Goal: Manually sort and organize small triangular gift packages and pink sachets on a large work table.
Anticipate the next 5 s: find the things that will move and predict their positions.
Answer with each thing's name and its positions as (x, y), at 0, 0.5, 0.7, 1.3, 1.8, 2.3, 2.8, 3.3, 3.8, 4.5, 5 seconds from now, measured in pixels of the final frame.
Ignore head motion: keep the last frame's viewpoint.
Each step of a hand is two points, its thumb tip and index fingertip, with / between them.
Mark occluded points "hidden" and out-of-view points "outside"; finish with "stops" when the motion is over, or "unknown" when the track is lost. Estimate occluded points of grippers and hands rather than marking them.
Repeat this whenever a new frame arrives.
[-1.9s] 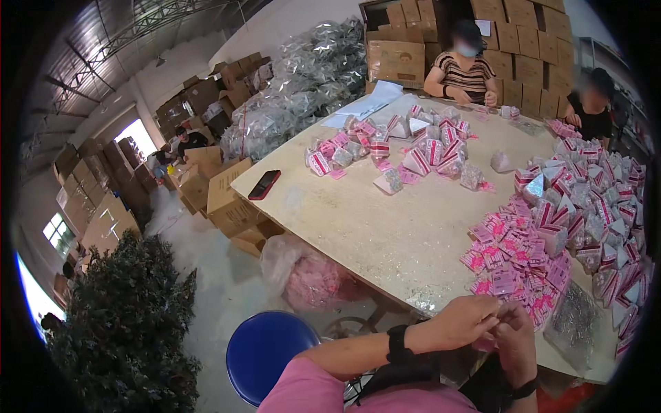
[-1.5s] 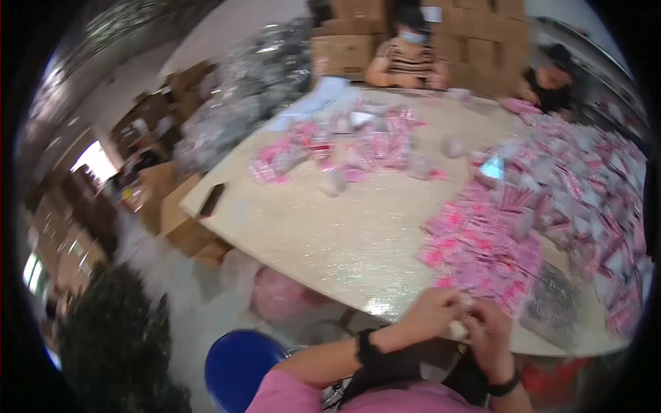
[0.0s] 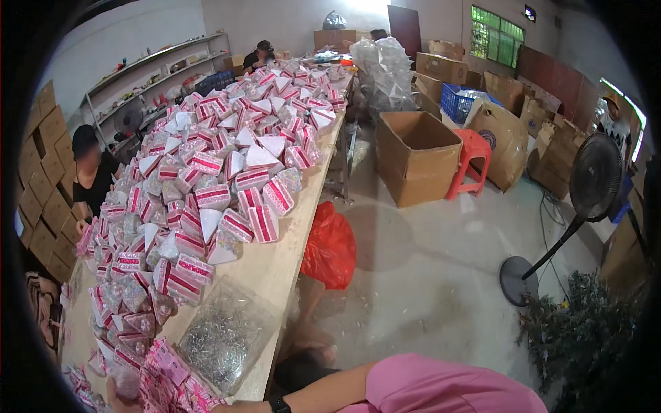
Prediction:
triangular cake-slice package: (126, 383) outside outside outside outside outside outside outside hidden hidden hidden
left hand: (123, 384)/(113, 370) outside outside outside outside outside outside outside unknown
right hand: outside outside outside outside outside outside outside outside (200, 372)/(199, 370) (222, 331)/(221, 328) (204, 322)/(206, 324)

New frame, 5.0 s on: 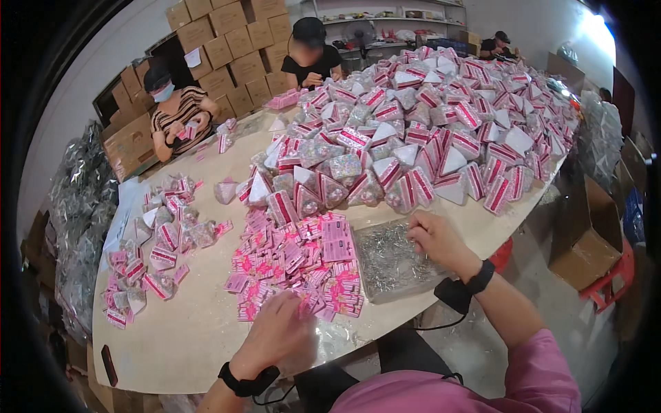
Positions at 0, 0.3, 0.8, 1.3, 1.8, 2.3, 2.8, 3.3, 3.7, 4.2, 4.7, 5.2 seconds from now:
pink paper tag: hidden hidden hidden hidden hidden (257, 220) (251, 222) (261, 252) (286, 273) (307, 281) (296, 276) (298, 288)
left hand: (308, 333)/(302, 300) (303, 335)/(299, 303) (301, 340)/(295, 305) (305, 340)/(297, 307) (271, 243)/(264, 228) (274, 243)/(263, 237) (238, 211)/(237, 213) (258, 262)/(258, 250) (272, 266)/(273, 270) (294, 277)/(296, 281) (286, 282)/(288, 287) (288, 284)/(286, 284)
right hand: (414, 230)/(412, 233) (410, 237)/(409, 236) (405, 240)/(404, 236) (406, 237)/(406, 235) (404, 226)/(409, 228) (404, 235)/(404, 230) (393, 230)/(395, 225) (388, 240)/(389, 235) (391, 239)/(392, 236) (321, 270)/(325, 266) (304, 269)/(307, 266) (299, 269)/(300, 267)

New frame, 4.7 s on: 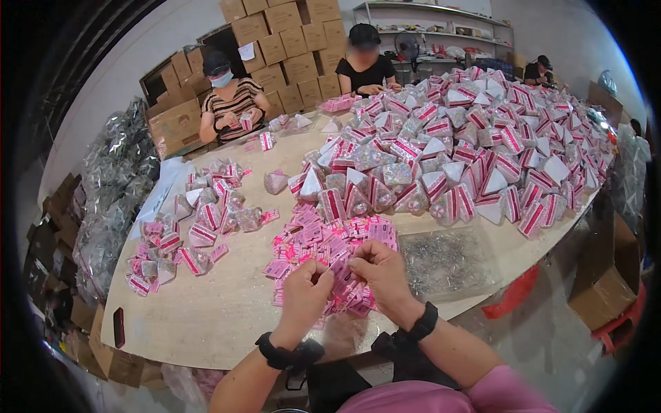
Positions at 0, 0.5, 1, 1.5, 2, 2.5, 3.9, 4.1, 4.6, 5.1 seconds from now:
triangular cake-slice package: (333, 204) (333, 204) (333, 204) (333, 204) (333, 204) (333, 204) (286, 286) (284, 293) (278, 296) (278, 297)
pink paper tag: (340, 268) (341, 278) (344, 317) (353, 343) (327, 298) hidden (317, 311) (317, 316) stops
left hand: (330, 273)/(330, 278) (335, 272)/(332, 272) (331, 289)/(326, 287) (332, 331)/(335, 308) (322, 313)/(317, 320) (311, 229)/(311, 223) (290, 298)/(284, 274) (296, 307)/(278, 280) (294, 313)/(268, 286) (297, 313)/(267, 286)
right hand: (349, 262)/(353, 260) (346, 261)/(347, 260) (336, 286)/(333, 290) (336, 321)/(335, 328) (326, 320)/(326, 315) (339, 316)/(336, 317) (326, 317)/(319, 313) (315, 312)/(306, 301) (305, 316)/(295, 307) (309, 316)/(301, 304)

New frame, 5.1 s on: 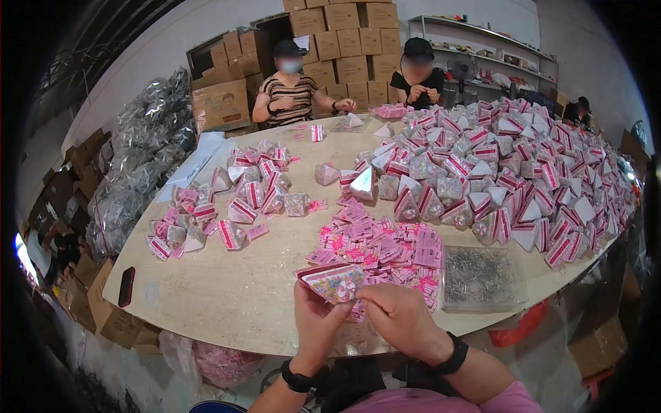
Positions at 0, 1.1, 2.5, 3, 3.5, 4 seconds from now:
triangular cake-slice package: (333, 283) (331, 286) (256, 254) stops
pink paper tag: (356, 310) (358, 310) (276, 246) stops
pink paper tag: hidden hidden (376, 247) (355, 247) (361, 250) (365, 259)
left hand: (352, 301)/(323, 270) (351, 303)/(318, 277) (382, 272)/(381, 242) (348, 246)/(349, 225) (353, 249)/(355, 237) (356, 254)/(357, 247)
right hand: (368, 304)/(361, 292) (364, 304)/(363, 292) (484, 285)/(485, 281) (493, 256)/(496, 255) (482, 270)/(480, 265) (482, 258)/(483, 258)

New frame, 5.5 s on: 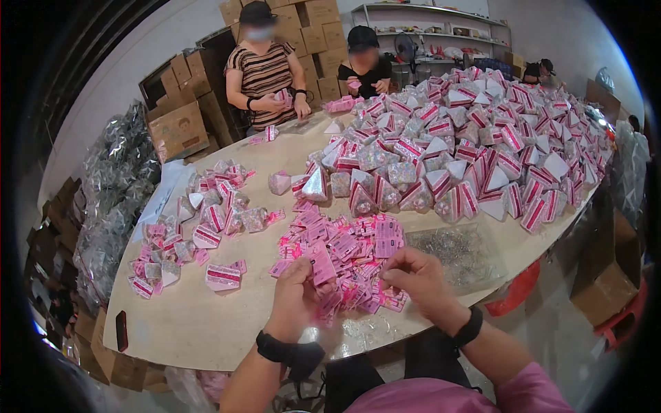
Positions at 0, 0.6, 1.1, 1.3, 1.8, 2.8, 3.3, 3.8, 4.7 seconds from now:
pink paper tag: (321, 263) (332, 261) (342, 273) (344, 277) (359, 311) (374, 335) (406, 331) (433, 325) (446, 323)
left hand: (306, 260)/(316, 257) (314, 260)/(323, 258) (330, 271)/(337, 272) (333, 285)/(337, 290) (333, 296)/(331, 293) (323, 317)/(319, 312) (331, 305)/(333, 314) (343, 304)/(341, 304) (348, 210)/(350, 195)
right hand: (385, 274)/(387, 271) (365, 268)/(367, 265) (355, 268)/(356, 265) (355, 255)/(354, 253) (340, 276)/(342, 279) (334, 309)/(338, 315) (339, 313)/(339, 305) (413, 291)/(408, 292) (430, 305)/(420, 308)

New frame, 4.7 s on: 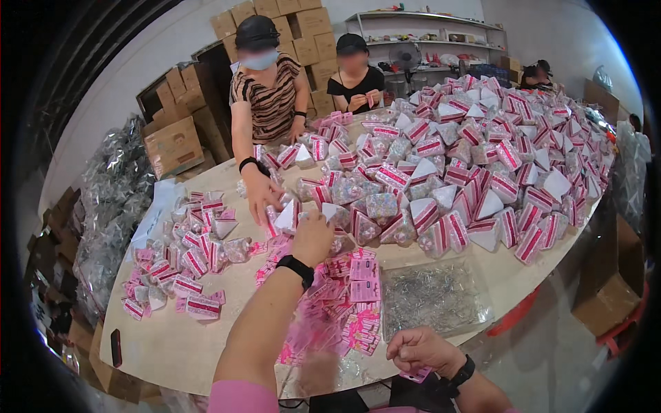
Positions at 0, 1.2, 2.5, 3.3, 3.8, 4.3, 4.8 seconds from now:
triangular cake-slice package: (337, 240) (289, 330) (281, 338) (277, 342) (276, 346) (276, 344) (276, 352)
pink paper tag: (416, 373) (311, 358) (311, 354) (310, 356) (310, 354) hidden hidden
left hand: (324, 242)/(327, 226) (308, 350)/(284, 326) (305, 352)/(261, 333) (298, 355)/(256, 337) (297, 355)/(258, 340) (296, 353)/(260, 336) (297, 360)/(259, 345)
right hand: (400, 354)/(390, 356) (313, 356)/(309, 346) (319, 352)/(316, 344) (315, 349)/(313, 345) (317, 354)/(313, 348) (313, 351)/(317, 348) (315, 362)/(309, 352)

